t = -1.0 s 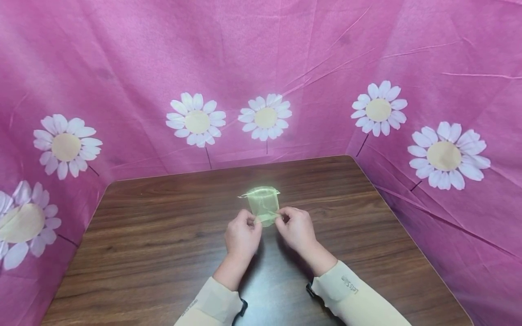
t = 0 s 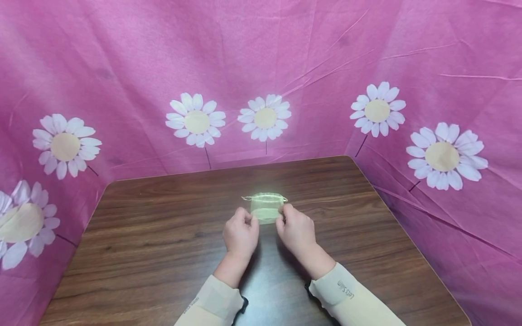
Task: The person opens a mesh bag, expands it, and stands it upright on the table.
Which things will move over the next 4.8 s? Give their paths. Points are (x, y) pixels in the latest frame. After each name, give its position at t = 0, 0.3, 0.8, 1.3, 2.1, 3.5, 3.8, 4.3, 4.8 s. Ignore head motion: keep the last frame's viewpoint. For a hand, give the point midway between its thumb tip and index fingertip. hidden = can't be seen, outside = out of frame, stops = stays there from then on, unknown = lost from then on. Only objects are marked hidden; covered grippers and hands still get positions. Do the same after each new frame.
right hand: (287, 215) (286, 215) (286, 215) (286, 212) (290, 211) (288, 193) (289, 201) (288, 196) (278, 198)

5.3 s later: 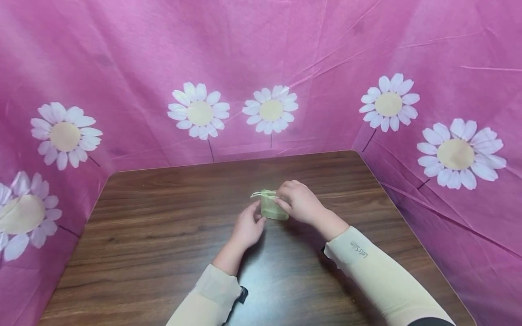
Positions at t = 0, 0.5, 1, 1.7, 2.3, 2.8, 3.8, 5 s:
green mesh drawstring bag: (274, 205) (274, 203) (275, 200) (272, 189) (272, 192) (277, 193) (275, 206) (275, 197)
right hand: (280, 201) (282, 198) (285, 191) (292, 184) (291, 185) (289, 190) (284, 205) (293, 190)

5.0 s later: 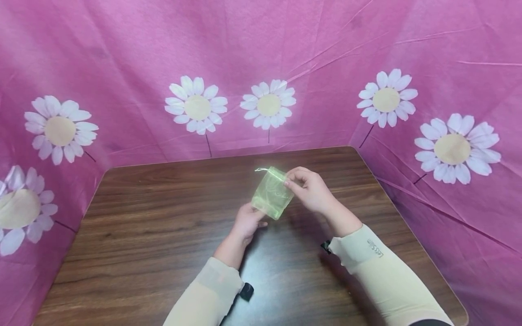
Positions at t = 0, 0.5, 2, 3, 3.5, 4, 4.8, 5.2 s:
left hand: (275, 207) (278, 211) (267, 209) (262, 207) (244, 181) (245, 179) (266, 205) (261, 205)
right hand: (291, 185) (292, 186) (285, 197) (293, 187) (322, 172) (311, 171) (285, 196) (283, 196)

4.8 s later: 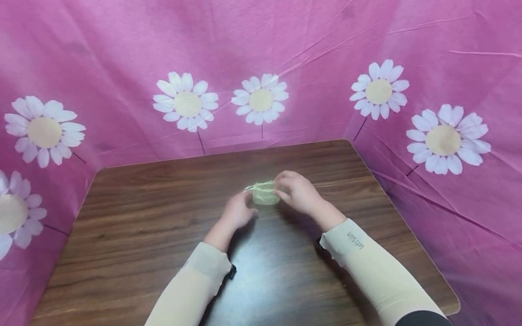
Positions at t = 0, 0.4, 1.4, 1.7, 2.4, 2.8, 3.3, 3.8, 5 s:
green mesh drawstring bag: (265, 193) (267, 194) (269, 194) (265, 195) (268, 192) (268, 193) (267, 180) (268, 184) (271, 194)
left hand: (260, 202) (256, 202) (228, 181) (232, 181) (234, 184) (234, 185) (259, 203) (271, 206) (263, 208)
right hand: (279, 192) (277, 192) (293, 171) (278, 197) (276, 190) (277, 193) (284, 177) (286, 176) (278, 192)

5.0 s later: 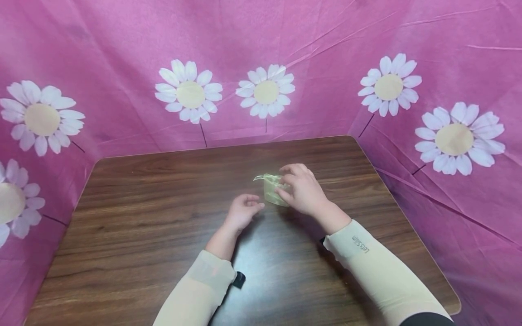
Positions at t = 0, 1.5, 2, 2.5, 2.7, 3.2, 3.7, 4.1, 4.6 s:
green mesh drawstring bag: (275, 190) (270, 189) (270, 191) (269, 191) (270, 191) (269, 180) (270, 182) (272, 182) (267, 191)
left hand: (266, 204) (260, 202) (262, 195) (263, 196) (264, 196) (265, 197) (267, 200) (260, 194) (263, 199)
right hand: (283, 188) (280, 188) (279, 188) (279, 190) (280, 189) (288, 178) (290, 177) (288, 180) (280, 192)

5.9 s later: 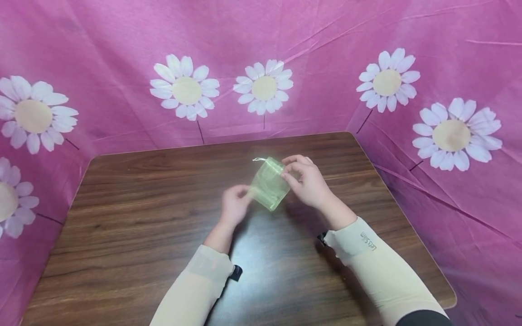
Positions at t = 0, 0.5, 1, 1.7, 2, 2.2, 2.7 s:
left hand: (259, 191) (256, 189) (259, 193) (258, 199) (269, 197) stops
right hand: (288, 176) (288, 176) (281, 187) (282, 183) (287, 176) (288, 175) (291, 173)

